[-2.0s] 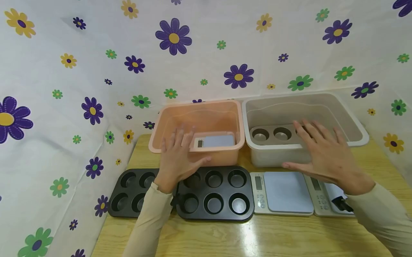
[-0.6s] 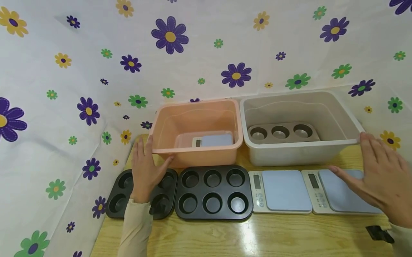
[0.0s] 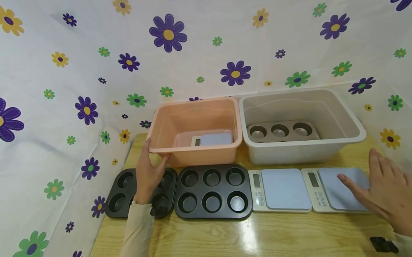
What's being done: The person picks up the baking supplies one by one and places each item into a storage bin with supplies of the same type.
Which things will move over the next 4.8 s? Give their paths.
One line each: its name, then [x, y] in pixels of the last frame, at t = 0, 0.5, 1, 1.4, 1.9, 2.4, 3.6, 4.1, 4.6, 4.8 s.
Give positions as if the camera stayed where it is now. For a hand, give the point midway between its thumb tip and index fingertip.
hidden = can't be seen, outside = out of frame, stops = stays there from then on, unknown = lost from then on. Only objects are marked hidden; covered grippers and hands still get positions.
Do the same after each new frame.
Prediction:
white kitchen scale with pale blue platform: [340, 190] [340, 190] [340, 190] [340, 190] [338, 188] [340, 187] [345, 185] [346, 183] [345, 176] [340, 170]
right hand: [353, 160] [354, 169] [359, 174] [356, 184] [357, 183] [365, 180] [366, 179] [370, 178] [370, 173] [363, 169]

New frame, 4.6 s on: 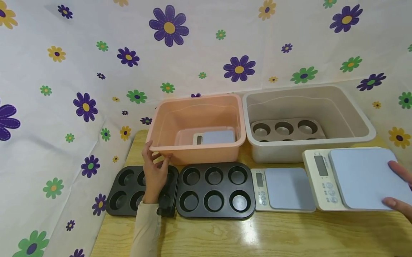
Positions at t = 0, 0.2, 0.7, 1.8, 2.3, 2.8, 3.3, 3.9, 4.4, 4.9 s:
white kitchen scale with pale blue platform: [355, 179] [351, 172] [317, 155] [246, 123] [226, 118] [212, 114] [204, 118] [206, 125] [212, 134] [212, 134]
right hand: [378, 173] [371, 170] [340, 155] [265, 122] [245, 114] [228, 108] [217, 109] [214, 116] [228, 112] [252, 125]

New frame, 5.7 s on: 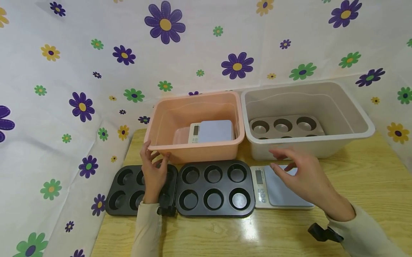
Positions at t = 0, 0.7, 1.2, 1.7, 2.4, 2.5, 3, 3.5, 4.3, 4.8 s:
white kitchen scale with pale blue platform: [281, 187] [281, 187] [281, 187] [281, 187] [279, 185] [278, 184] [276, 181] [277, 183] [286, 183] [285, 178]
right hand: [269, 158] [285, 171] [296, 174] [298, 178] [300, 178] [301, 177] [301, 172] [296, 173] [308, 171] [312, 166]

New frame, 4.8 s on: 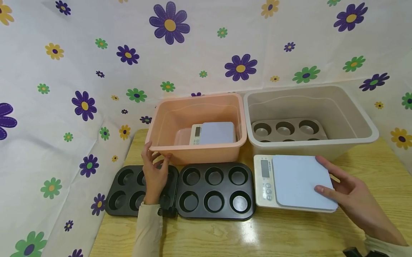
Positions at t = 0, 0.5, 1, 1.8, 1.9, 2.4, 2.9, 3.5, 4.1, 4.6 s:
white kitchen scale with pale blue platform: [294, 183] [289, 170] [271, 159] [246, 131] [244, 127] [231, 118] [221, 116] [212, 119] [210, 124] [209, 130]
right hand: [315, 170] [312, 161] [294, 153] [269, 124] [266, 120] [251, 110] [240, 108] [224, 109] [216, 113] [244, 90]

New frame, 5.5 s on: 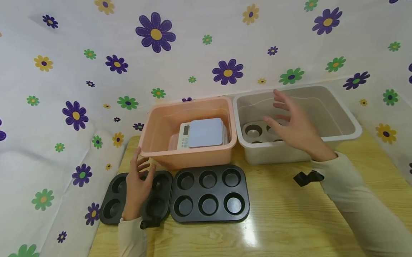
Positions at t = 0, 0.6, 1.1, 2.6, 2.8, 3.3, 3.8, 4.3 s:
left hand: [151, 157] [134, 173] [124, 183] [114, 200] [114, 200] stops
right hand: [267, 106] [298, 109] [320, 111] [340, 129] [340, 129] [333, 137] stops

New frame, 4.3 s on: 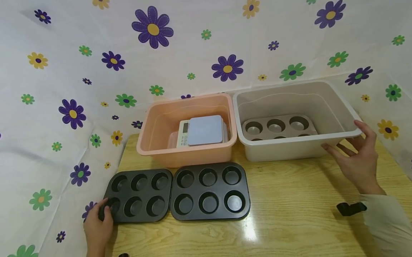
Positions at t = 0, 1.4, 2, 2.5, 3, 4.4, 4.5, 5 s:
black six-cup muffin tray: [137, 196] [134, 199] [131, 196] [137, 192] [157, 176] [235, 121] [241, 119] [259, 113]
left hand: [111, 200] [100, 204] [91, 208] [97, 202] [114, 185] [190, 128] [196, 126] [213, 115]

